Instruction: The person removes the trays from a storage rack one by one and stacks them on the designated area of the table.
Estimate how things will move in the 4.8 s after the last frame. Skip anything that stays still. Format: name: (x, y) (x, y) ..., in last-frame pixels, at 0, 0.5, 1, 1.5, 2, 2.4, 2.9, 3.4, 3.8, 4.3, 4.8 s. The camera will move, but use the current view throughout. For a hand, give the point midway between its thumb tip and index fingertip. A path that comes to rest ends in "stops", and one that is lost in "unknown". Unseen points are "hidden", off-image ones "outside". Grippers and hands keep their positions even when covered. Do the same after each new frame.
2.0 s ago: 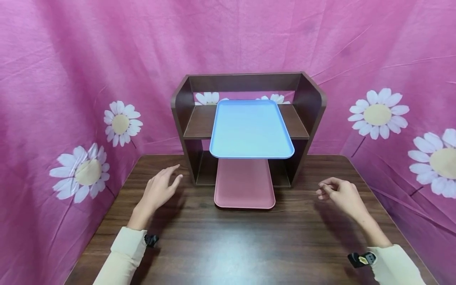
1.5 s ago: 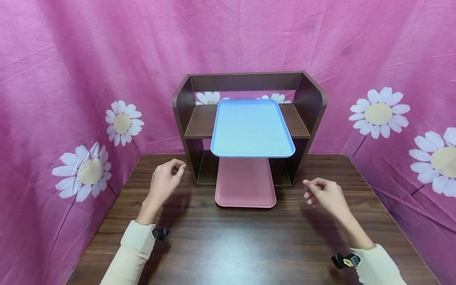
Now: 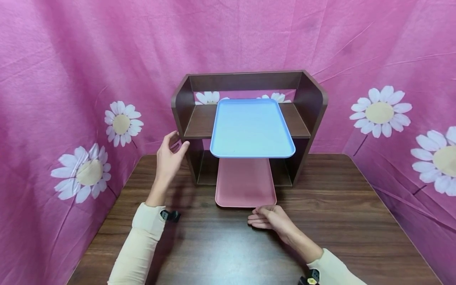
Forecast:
pink plastic tray: (244, 177) (244, 177) (246, 177) (251, 177) (254, 175) (256, 173) (257, 173) (257, 173) (256, 174) (254, 176) (253, 178)
right hand: (259, 214) (255, 211) (258, 207) (266, 202) (272, 196) (276, 194) (281, 195) (285, 194) (288, 190) (291, 186) (294, 185)

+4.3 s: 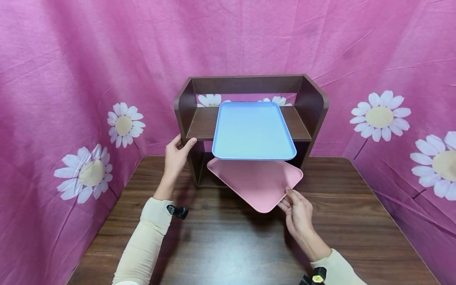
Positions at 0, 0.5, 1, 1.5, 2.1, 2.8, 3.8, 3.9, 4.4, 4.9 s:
pink plastic tray: (255, 178) (254, 180) (253, 181) (252, 186) (254, 192) (256, 200) (257, 216) (257, 218) (256, 223) (256, 226)
right hand: (292, 189) (295, 187) (299, 187) (303, 187) (307, 189) (312, 198) (313, 213) (313, 214) (310, 220) (307, 222)

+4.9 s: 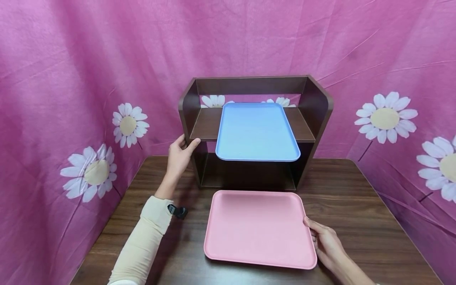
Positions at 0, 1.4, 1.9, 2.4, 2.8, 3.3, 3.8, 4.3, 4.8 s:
right hand: (311, 224) (306, 224) (307, 224) (307, 223) (308, 223) (306, 218) (300, 200) (289, 186) (281, 176)

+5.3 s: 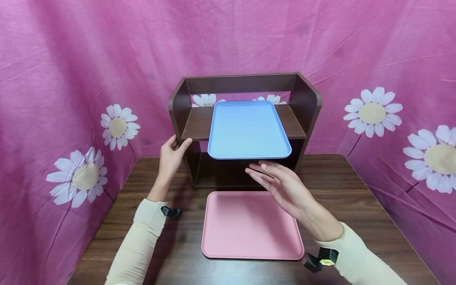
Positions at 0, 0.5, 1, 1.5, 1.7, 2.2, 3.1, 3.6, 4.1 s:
blue plastic tray: (247, 127) (247, 128) (249, 128) (252, 129) (254, 129) (254, 129) (256, 130) stops
right hand: (266, 169) (260, 156) (262, 152) (267, 149) (271, 150) (275, 151) (279, 150) (281, 151) (286, 149)

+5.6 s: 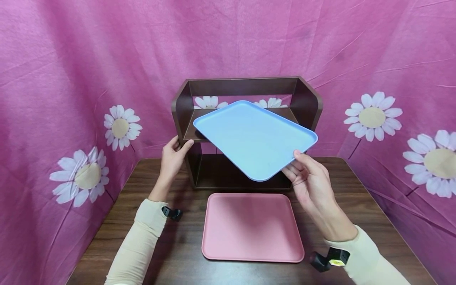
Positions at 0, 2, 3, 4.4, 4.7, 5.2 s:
blue plastic tray: (253, 136) hidden (260, 172) (260, 198) (260, 202) (261, 206)

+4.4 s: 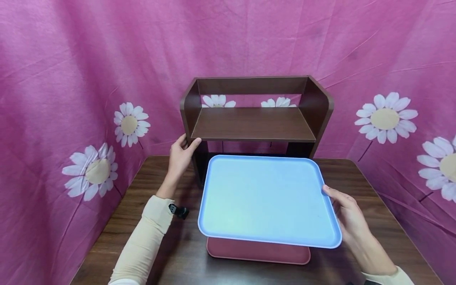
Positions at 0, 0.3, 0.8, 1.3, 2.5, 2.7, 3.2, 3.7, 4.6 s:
blue plastic tray: (266, 198) (267, 203) (267, 207) (266, 213) (261, 221) (260, 222) (258, 223) stops
right hand: (332, 192) (331, 197) (331, 203) (328, 209) (314, 217) (310, 216) (305, 218) (306, 216) (304, 224)

